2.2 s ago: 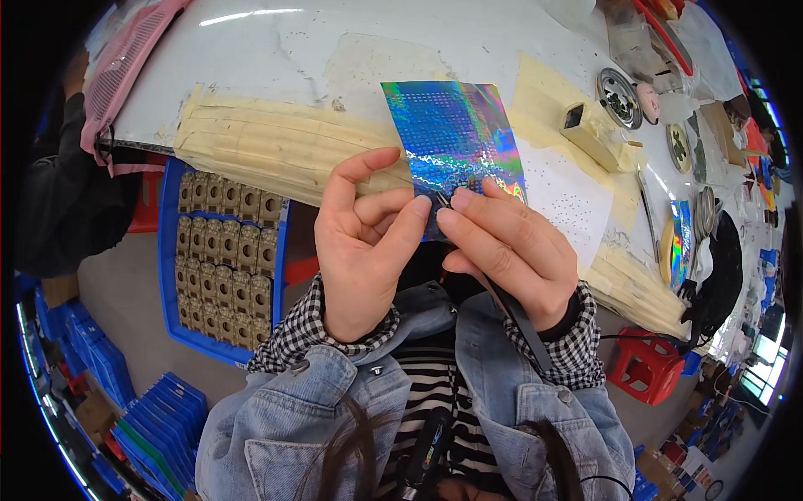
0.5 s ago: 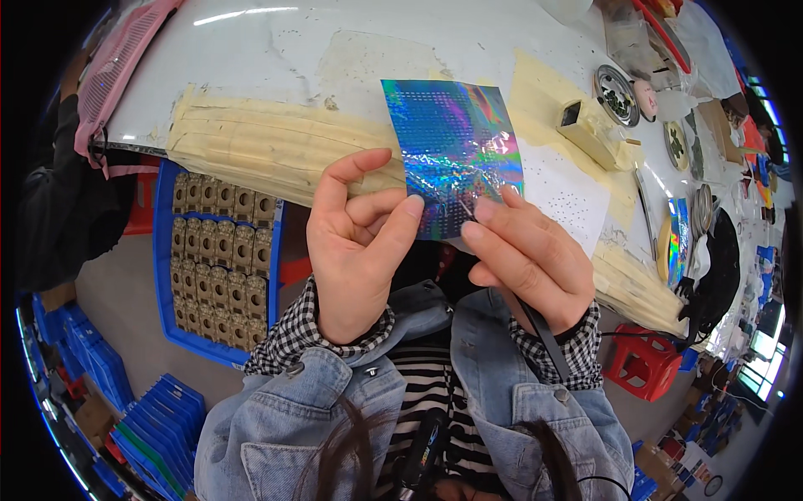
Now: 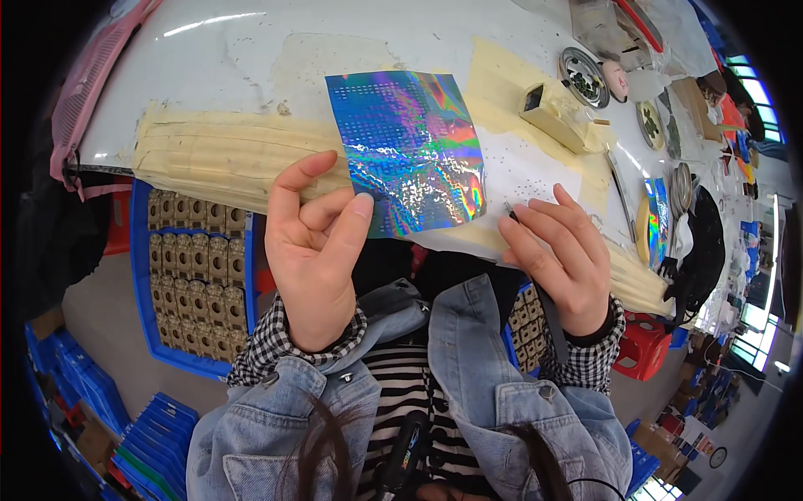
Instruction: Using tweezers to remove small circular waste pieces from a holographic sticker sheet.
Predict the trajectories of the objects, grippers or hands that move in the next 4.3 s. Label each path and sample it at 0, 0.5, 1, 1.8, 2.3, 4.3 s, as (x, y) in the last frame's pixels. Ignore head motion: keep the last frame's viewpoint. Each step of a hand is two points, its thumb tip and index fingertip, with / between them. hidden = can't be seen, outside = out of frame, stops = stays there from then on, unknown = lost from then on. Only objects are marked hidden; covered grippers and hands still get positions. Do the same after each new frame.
black tweezers: (543, 291) (542, 289) (516, 296) (466, 301) (466, 311) (473, 311)
left hand: (364, 203)/(327, 157) (364, 202)/(327, 156) (378, 205)/(332, 147) (379, 217)/(333, 156) (376, 225)/(319, 162) (374, 223)/(322, 166)
right hand: (511, 251)/(512, 218) (508, 260)/(518, 225) (457, 275)/(467, 221) (415, 279)/(409, 234) (412, 285)/(405, 238) (414, 290)/(410, 238)

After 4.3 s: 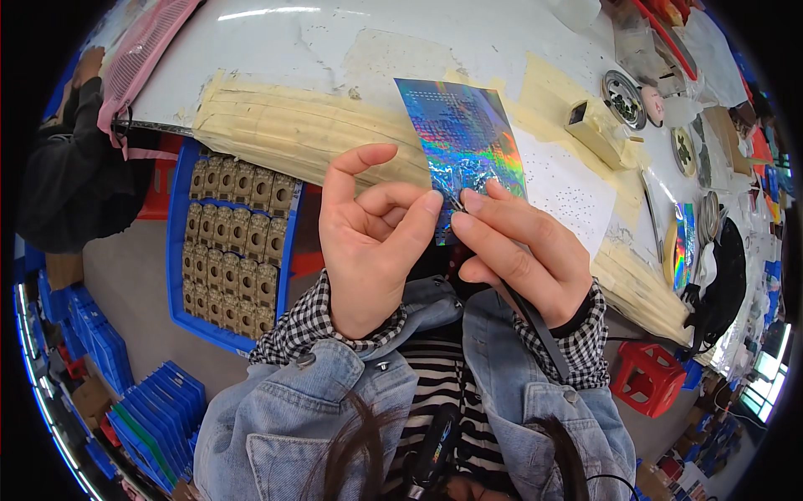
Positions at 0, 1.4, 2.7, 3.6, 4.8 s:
holographic sticker sheet: (464, 148) (465, 152) (451, 150) (439, 159) (436, 163)
black tweezers: (513, 293) (508, 295) (589, 308) (574, 327) (487, 286)
left hand: (431, 204)/(387, 148) (429, 204)/(393, 153) (389, 178)/(357, 137) (394, 204)/(375, 154) (419, 214)/(386, 170)
right hand: (460, 269)/(464, 218) (457, 265)/(459, 219) (571, 278)/(581, 252) (534, 299)/(562, 269) (447, 262)/(447, 224)

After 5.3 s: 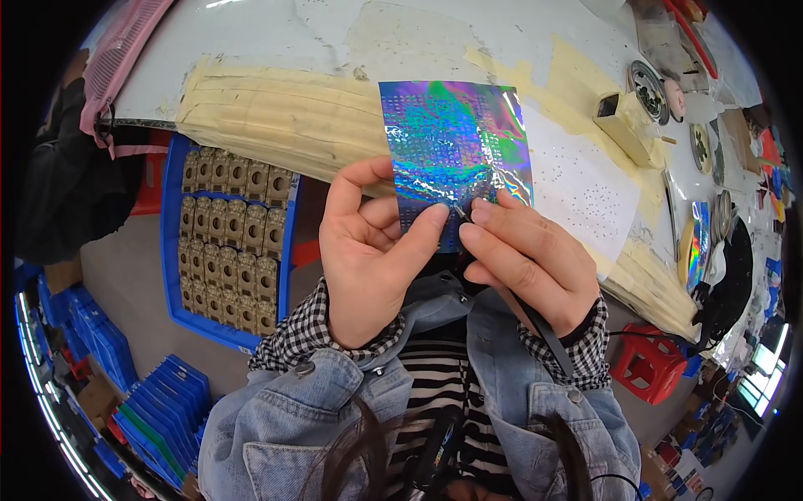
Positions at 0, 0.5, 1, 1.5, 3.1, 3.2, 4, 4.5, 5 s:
holographic sticker sheet: (457, 155) (456, 156) (456, 158) (451, 164) (448, 165) (448, 163) (442, 171) (439, 166) (505, 238)
black tweezers: (516, 297) (525, 293) (527, 290) (531, 295) (518, 309) (525, 309) (582, 307) (630, 319) (642, 304)
left hand: (435, 212)/(397, 162) (435, 212)/(397, 161) (433, 212)/(398, 162) (435, 216)/(400, 167) (430, 214)/(395, 168) (430, 214)/(395, 168) (421, 213)/(384, 166) (418, 210)/(381, 159) (457, 294)/(439, 203)
right hand: (469, 269)/(473, 229) (477, 273)/(473, 226) (479, 272)/(472, 226) (475, 275)/(474, 233) (468, 282)/(467, 242) (473, 284)/(474, 244) (561, 267)/(570, 238) (598, 288)/(613, 252) (620, 297)/(628, 288)

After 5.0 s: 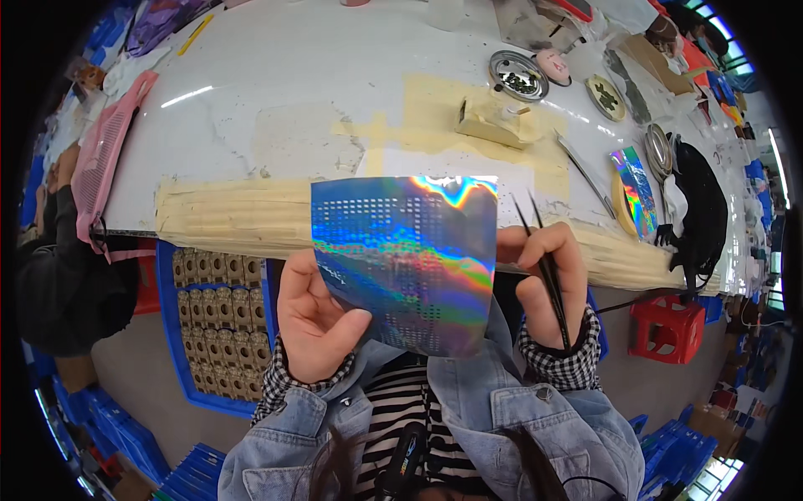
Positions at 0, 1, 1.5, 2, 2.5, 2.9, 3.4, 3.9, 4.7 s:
holographic sticker sheet: (408, 261) (615, 139) (594, 128) stops
holographic sticker sheet: (635, 192) (635, 192) (635, 192) (655, 190) (433, 235) (354, 233) (342, 229) (348, 227) (386, 281)
black tweezers: (548, 272) (681, 163) (663, 208) (689, 227) (557, 281) (485, 274) (469, 272) (482, 271) (520, 249)
left hand: (362, 314)/(326, 250) (490, 281)/(483, 230) (475, 303)/(481, 273) (480, 315)/(487, 289) (456, 340)/(447, 242) (356, 266)/(353, 232) (353, 269)/(342, 232) (380, 273)/(360, 231) (333, 273)/(329, 219)
right hand: (519, 274)/(527, 263) (653, 140)/(663, 143) (639, 196)/(663, 201) (680, 200)/(694, 208) (501, 262)/(544, 256) (432, 260)/(462, 255) (419, 258)/(444, 251) (432, 257)/(461, 249) (468, 240)/(489, 239)

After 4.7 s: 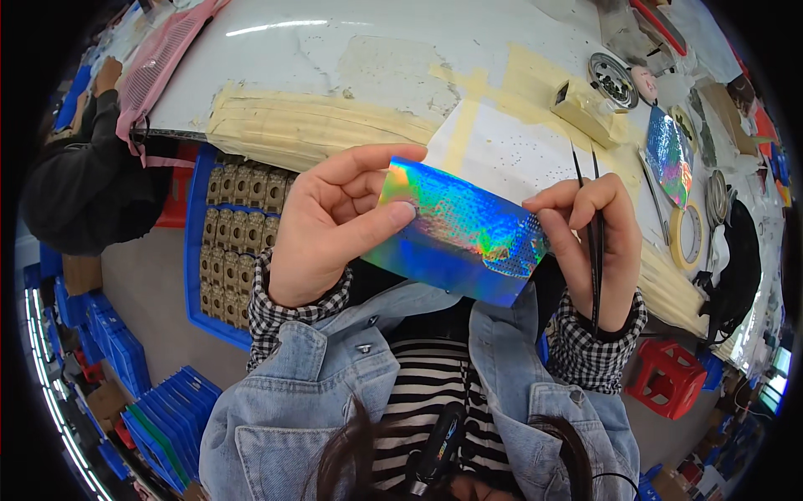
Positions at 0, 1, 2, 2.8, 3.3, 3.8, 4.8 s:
holographic sticker sheet: (458, 232) (430, 142) (449, 152) (461, 156) stops
black tweezers: (596, 238) (485, 242) (507, 264) (521, 271) (524, 271) (528, 272) (516, 273)
left hand: (406, 207)/(415, 153) (402, 175)/(400, 159) (433, 197)/(400, 157) (449, 206)/(405, 157) (450, 208)/(405, 160) (449, 203)/(405, 157) (450, 207)/(403, 166)
right hand: (548, 214)/(570, 219) (460, 232)/(469, 229) (465, 258)/(490, 211) (482, 250)/(494, 218) (485, 247)/(497, 215) (483, 258)/(503, 215) (473, 259)/(487, 214)

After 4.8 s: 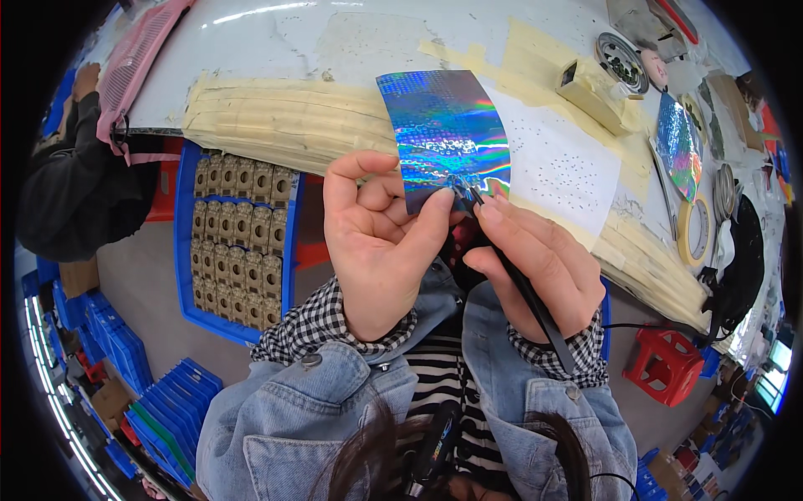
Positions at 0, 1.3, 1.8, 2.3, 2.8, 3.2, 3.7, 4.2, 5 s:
black tweezers: (517, 277) (524, 287) (522, 295) (523, 297) (529, 292) (529, 292) (528, 292) (517, 296) (511, 297)
left hand: (443, 201)/(390, 155) (432, 190)/(386, 146) (438, 190)/(389, 142) (438, 192)/(386, 146) (440, 194)/(392, 147) (438, 194)/(391, 150) stops
right hand: (469, 259)/(486, 212) (470, 287)/(488, 223) (460, 283)/(478, 224) (460, 284)/(477, 226) (467, 285)/(480, 224) (466, 287)/(479, 226) (466, 288)/(478, 226) (459, 283)/(472, 231) (454, 283)/(470, 231)

